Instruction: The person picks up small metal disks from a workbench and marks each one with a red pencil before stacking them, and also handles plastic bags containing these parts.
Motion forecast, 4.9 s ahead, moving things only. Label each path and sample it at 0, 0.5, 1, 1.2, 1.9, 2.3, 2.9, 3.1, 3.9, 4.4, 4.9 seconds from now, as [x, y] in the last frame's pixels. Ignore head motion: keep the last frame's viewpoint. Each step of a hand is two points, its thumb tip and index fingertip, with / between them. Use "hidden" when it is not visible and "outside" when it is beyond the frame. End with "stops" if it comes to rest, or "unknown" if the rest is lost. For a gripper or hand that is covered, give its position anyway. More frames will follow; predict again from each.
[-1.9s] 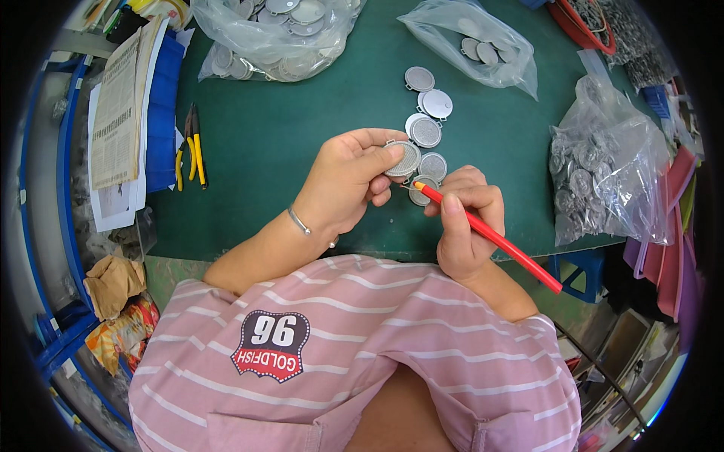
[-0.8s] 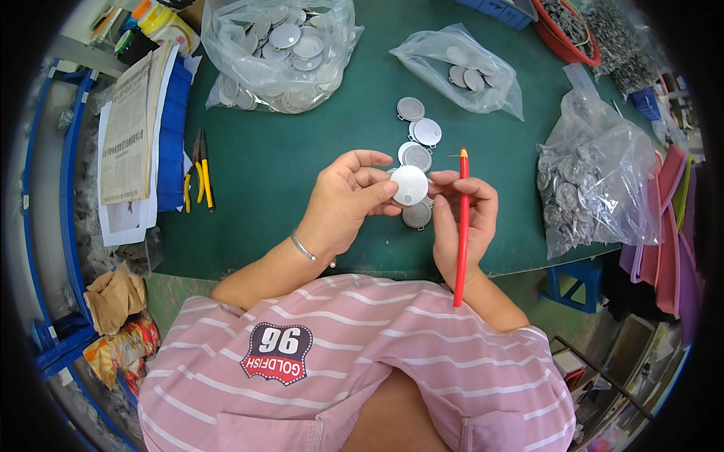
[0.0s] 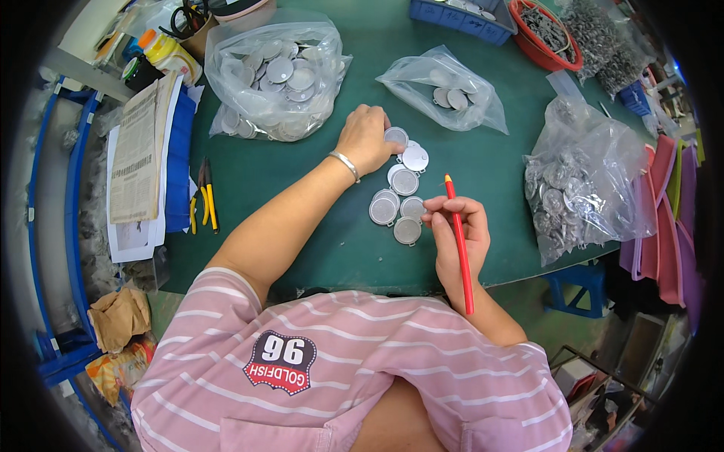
red pencil-like tool: [460, 242] [446, 230] [457, 255] [450, 266] [445, 268] [459, 251] [483, 260] [489, 252] [589, 336] [579, 274] [588, 269]
round metal disk: [396, 139] [395, 196] [373, 200] [373, 202] [375, 206] [378, 199] hidden hidden hidden hidden hidden
small clear plastic bag of rings: hidden hidden hidden hidden hidden hidden [640, 373] [640, 373] [596, 297] [571, 262] [570, 249]
left hand: [395, 143]/[385, 130] [395, 189]/[392, 184] [374, 187]/[378, 191] [376, 190]/[378, 193] [377, 193]/[380, 196] [376, 185]/[379, 187] outside [487, 19]/[481, 17] [523, 214]/[539, 196] [487, 227]/[497, 208] [462, 237]/[465, 196]
right hand: [437, 215]/[445, 203] [411, 200]/[419, 191] [428, 228]/[426, 224] [417, 239]/[422, 240] [409, 242]/[417, 242] [437, 223]/[435, 215] [463, 230]/[459, 222] [476, 219]/[471, 209] [575, 319]/[604, 310] [547, 274]/[581, 245] [577, 235]/[596, 240]

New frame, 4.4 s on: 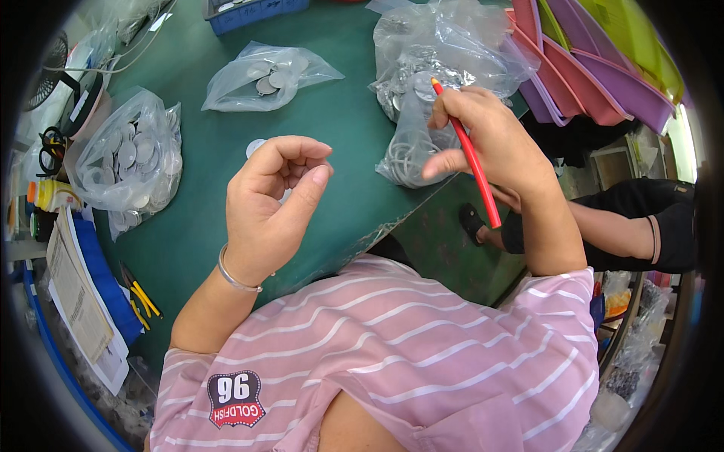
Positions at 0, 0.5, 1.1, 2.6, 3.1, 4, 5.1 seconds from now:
red pencil-like tool: [469, 151] [473, 140] [393, 105] [269, 221] [272, 223] [305, 187] outside
small clear plastic bag of rings: [416, 145] [403, 133] [225, 193] [204, 229] [207, 228] [213, 218] [322, 49]
left hand: [323, 171]/[322, 148] [334, 192]/[321, 156] [241, 192]/[271, 158] unknown
right hand: [433, 172]/[454, 124] [440, 117]/[459, 108] [318, 104]/[335, 57] [263, 210]/[248, 205] [257, 215]/[251, 203] [252, 174]/[271, 147] outside

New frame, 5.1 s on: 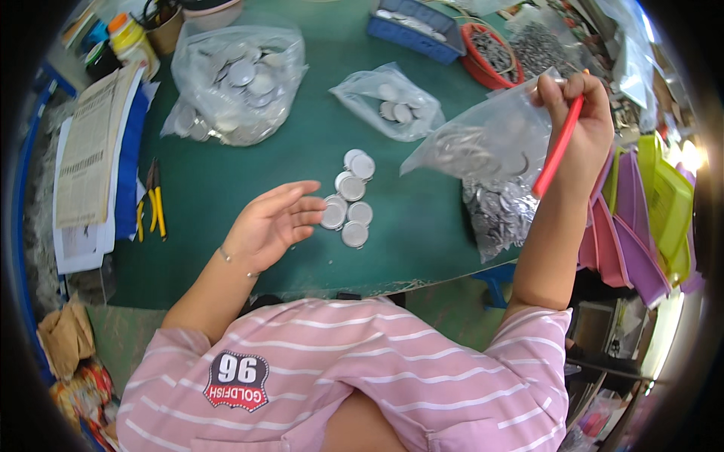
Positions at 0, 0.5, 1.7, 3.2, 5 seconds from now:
red pencil-like tool: [562, 138] [507, 99] [328, 69] [337, 100] [385, 212]
round metal disk: [363, 166] [363, 166] [363, 166] [363, 166] [380, 205]
small clear plastic bag of rings: [486, 138] [483, 115] [488, 112] stops
left hand: [294, 190]/[315, 185] [317, 189]/[328, 183] [494, 292]/[519, 221] [490, 337]/[503, 224] [320, 223]/[322, 208]
right hand: [546, 79]/[563, 91] [511, 93]/[516, 91] [327, 50]/[341, 48] [332, 83]/[343, 82] [383, 207]/[392, 197]

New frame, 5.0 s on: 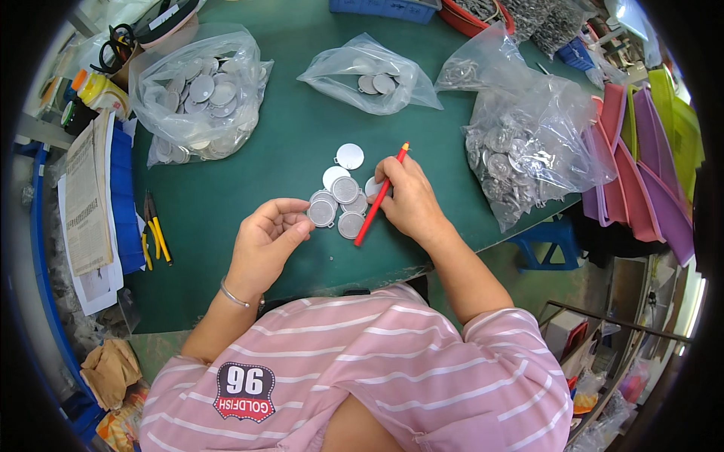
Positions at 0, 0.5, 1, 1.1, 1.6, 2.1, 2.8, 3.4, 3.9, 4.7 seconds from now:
red pencil-like tool: [381, 195] [370, 248] [364, 244] [399, 244] [417, 253] [416, 254] [421, 241] [411, 257] [409, 254] [406, 265]
round metal disk: [376, 189] [308, 213] [302, 223] [303, 224] [300, 224] [298, 228] [298, 231] [290, 226] [290, 224] [293, 217]
left hand: [306, 224]/[308, 206] [310, 212]/[314, 196] [317, 216]/[317, 200] [318, 216]/[318, 201] [317, 219]/[314, 204] [318, 223]/[312, 206] [319, 227]/[313, 207] [310, 217]/[304, 206] [311, 215]/[306, 206] [297, 202]/[306, 201]
right hand: [379, 190]/[385, 179] [349, 227]/[366, 224] [352, 214]/[362, 208] [370, 205]/[368, 197] [372, 235]/[379, 236] [367, 235]/[373, 236] [377, 224]/[381, 228] [368, 240]/[374, 239] [361, 237]/[366, 237] [364, 244]/[367, 239]

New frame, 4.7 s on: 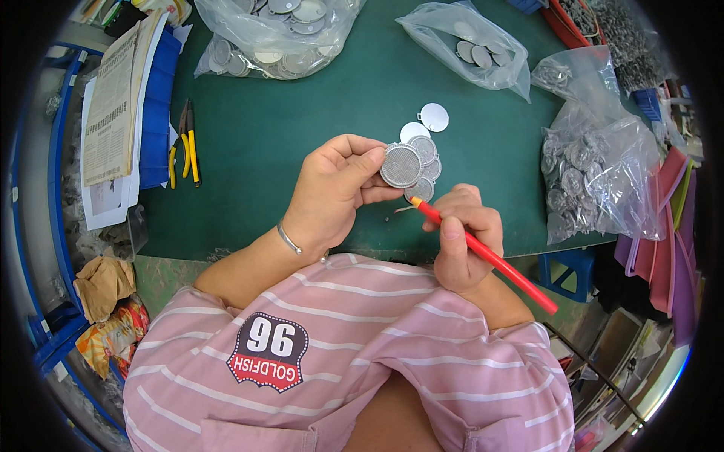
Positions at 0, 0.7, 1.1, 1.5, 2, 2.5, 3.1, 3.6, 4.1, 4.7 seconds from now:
red pencil-like tool: [484, 253] [483, 217] [479, 219] [499, 220] [488, 211] [486, 220] [496, 232] [494, 232] [491, 232] [489, 238]
round metal disk: [400, 166] [414, 180] [410, 165] hidden hidden hidden hidden hidden hidden hidden
round metal disk: [422, 149] [422, 149] [422, 149] [422, 149] [429, 150] [411, 172] [401, 169] [402, 170] [399, 167] [396, 165]
left hand: [379, 147]/[386, 149] [396, 160]/[394, 177] [382, 138]/[383, 155] [385, 95]/[383, 80] [425, 149]/[416, 134] [407, 162]/[408, 157] [400, 159]/[399, 149] [401, 160]/[401, 152] [398, 156]/[399, 148] [396, 152]/[394, 151]
right hand: [446, 218]/[452, 213] [452, 175]/[453, 168] [448, 179]/[458, 172] [472, 177]/[478, 172] [463, 170]/[478, 158] [468, 167]/[457, 142] [464, 197]/[469, 198] [459, 196]/[463, 203] [458, 194]/[461, 199] [451, 203]/[458, 208]

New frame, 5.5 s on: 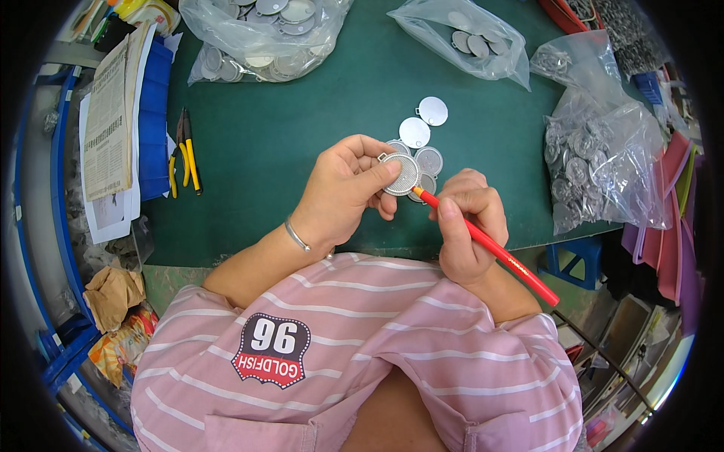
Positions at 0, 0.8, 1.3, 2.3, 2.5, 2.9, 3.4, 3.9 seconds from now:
red pencil-like tool: [486, 243] [488, 236] [495, 232] [458, 225] [486, 211] [499, 206] [510, 211] [490, 192]
round metal disk: [399, 174] [403, 180] [404, 176] [401, 168] [421, 171] [416, 149] hidden hidden
round metal disk: [414, 132] [414, 132] [414, 132] [414, 132] [414, 132] [414, 132] [414, 133] [432, 167]
left hand: [398, 160]/[395, 155] [402, 163]/[406, 158] [400, 159]/[404, 155] [397, 147]/[397, 157] [400, 153]/[409, 174] [382, 135]/[393, 143] [419, 146]/[412, 115] [422, 147]/[419, 142]
right hand: [443, 202]/[452, 208] [452, 199]/[462, 202] [460, 196]/[468, 199] [423, 189]/[433, 180] [442, 173]/[450, 165] [466, 165]/[467, 157] [480, 168]/[481, 161] [457, 150]/[455, 145]

